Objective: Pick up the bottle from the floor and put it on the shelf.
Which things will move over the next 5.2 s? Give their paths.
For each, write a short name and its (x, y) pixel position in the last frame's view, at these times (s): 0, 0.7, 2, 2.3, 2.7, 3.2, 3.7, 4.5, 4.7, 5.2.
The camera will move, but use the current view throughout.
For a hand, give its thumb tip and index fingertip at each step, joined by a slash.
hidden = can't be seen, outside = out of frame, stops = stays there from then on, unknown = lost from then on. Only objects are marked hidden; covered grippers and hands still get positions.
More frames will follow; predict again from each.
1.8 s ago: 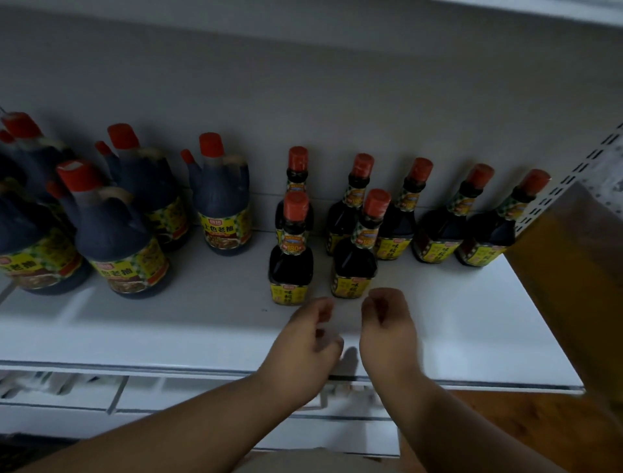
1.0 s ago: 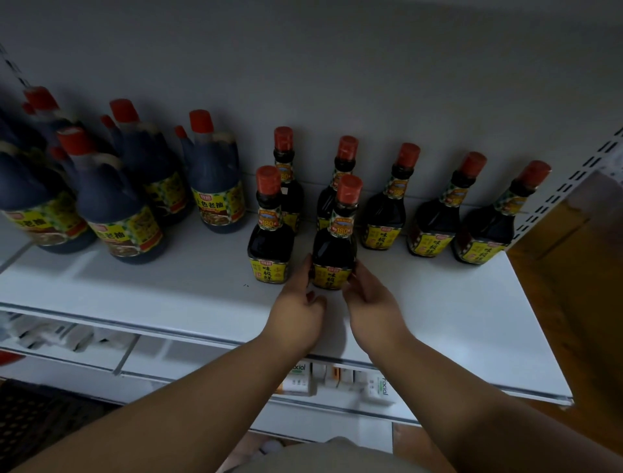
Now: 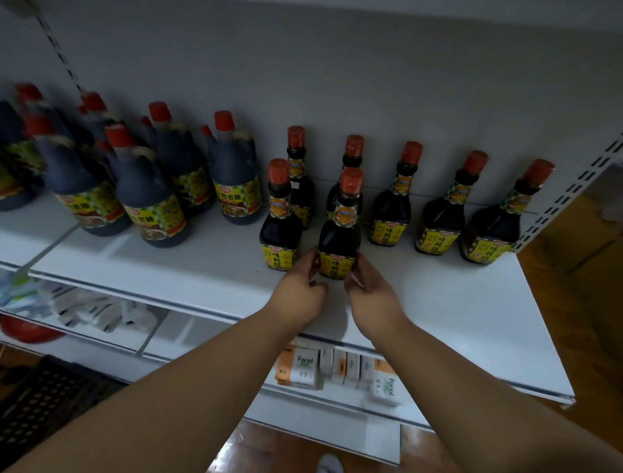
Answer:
left hand: (318, 283)/(313, 245) outside outside outside outside outside outside outside outside outside
right hand: (349, 280)/(346, 248) outside outside outside outside outside outside outside outside outside

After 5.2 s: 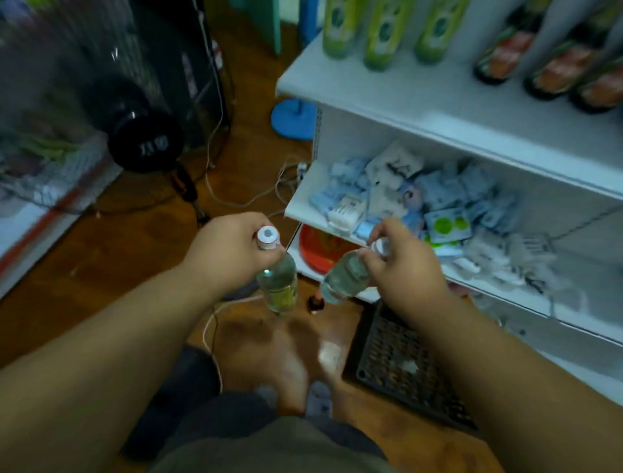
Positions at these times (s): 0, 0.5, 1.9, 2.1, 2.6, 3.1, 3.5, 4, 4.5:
clear glass bottle with white cap: (276, 276) (455, 271) outside outside outside outside outside outside (523, 196)
clear glass bottle with white cap: (350, 273) (595, 387) hidden hidden outside hidden outside outside outside
left hand: (286, 246)/(277, 242) (617, 220)/(558, 219) unknown
right hand: (364, 243)/(374, 235) outside unknown

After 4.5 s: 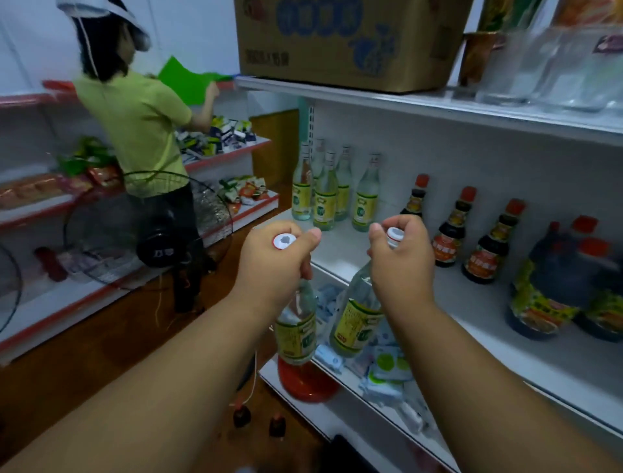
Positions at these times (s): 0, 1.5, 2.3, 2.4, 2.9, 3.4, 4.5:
clear glass bottle with white cap: (295, 312) (298, 202) (304, 201) (304, 203) (304, 202) (308, 196) (286, 192)
clear glass bottle with white cap: (361, 304) (357, 218) (370, 216) stops
left hand: (315, 227)/(302, 261) (321, 177)/(313, 172) (321, 180)/(313, 176) (321, 180)/(313, 176) (320, 180)/(314, 176) (315, 187)/(313, 179) (276, 203)/(278, 197)
right hand: (374, 222)/(381, 228) (328, 207)/(352, 195) (341, 214)/(360, 211) (342, 215)/(361, 212) (338, 215)/(363, 215) (296, 214)/(313, 207) (285, 203)/(292, 201)

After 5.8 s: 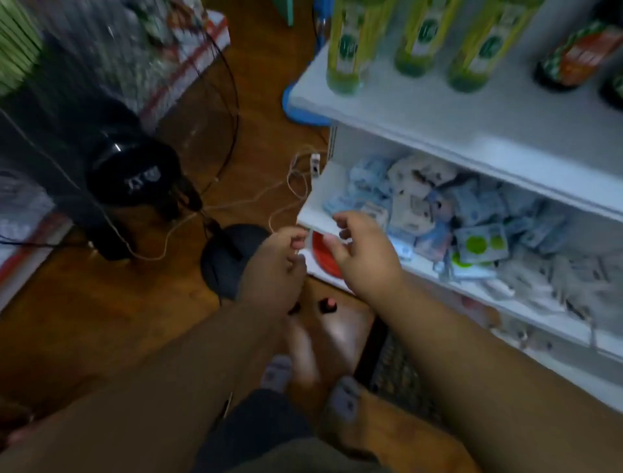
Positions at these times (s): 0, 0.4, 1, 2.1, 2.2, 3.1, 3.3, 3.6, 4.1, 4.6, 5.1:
dark soy sauce bottle with red cap and yellow label: (294, 307) (294, 307) (292, 302) (328, 315) (354, 337) hidden hidden hidden hidden hidden hidden
dark soy sauce bottle with red cap and yellow label: (328, 305) (328, 305) (320, 303) (363, 315) (395, 324) outside hidden hidden hidden hidden hidden
left hand: (297, 253)/(306, 234) (288, 301)/(289, 292) (302, 304)/(289, 293) (321, 280)/(320, 270) (344, 263)/(338, 255) unknown
right hand: (327, 234)/(333, 216) (311, 298)/(315, 293) (318, 309)/(322, 300) (371, 297)/(388, 294) (407, 289)/(428, 287) unknown

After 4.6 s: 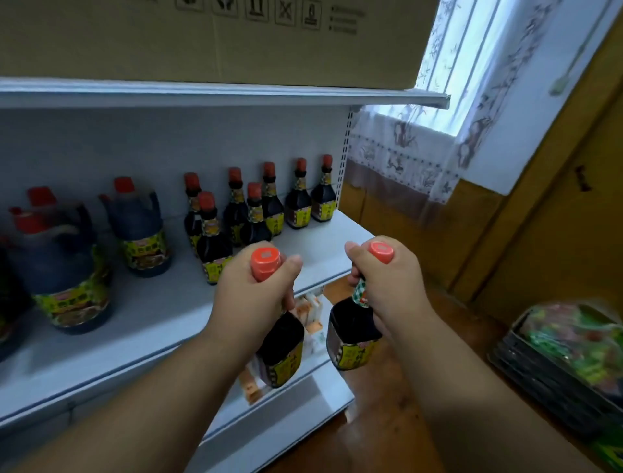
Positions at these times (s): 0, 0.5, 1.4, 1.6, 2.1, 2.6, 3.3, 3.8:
dark soy sauce bottle with red cap and yellow label: (278, 336) (302, 243) (304, 224) (298, 225) (297, 222) (289, 221) stops
dark soy sauce bottle with red cap and yellow label: (355, 322) (350, 235) (334, 209) (324, 209) stops
left hand: (295, 256)/(283, 272) (315, 209)/(309, 209) (320, 239)/(293, 233) (312, 245)/(285, 236) (301, 261)/(286, 240) (293, 266)/(278, 243) (291, 263)/(277, 241) (301, 264)/(292, 246)
right hand: (349, 240)/(357, 261) (337, 186)/(345, 196) (324, 222)/(328, 207) (314, 226)/(319, 207) (312, 246)/(306, 235) (305, 245)/(295, 230) (305, 244)/(294, 231) (321, 241)/(314, 239)

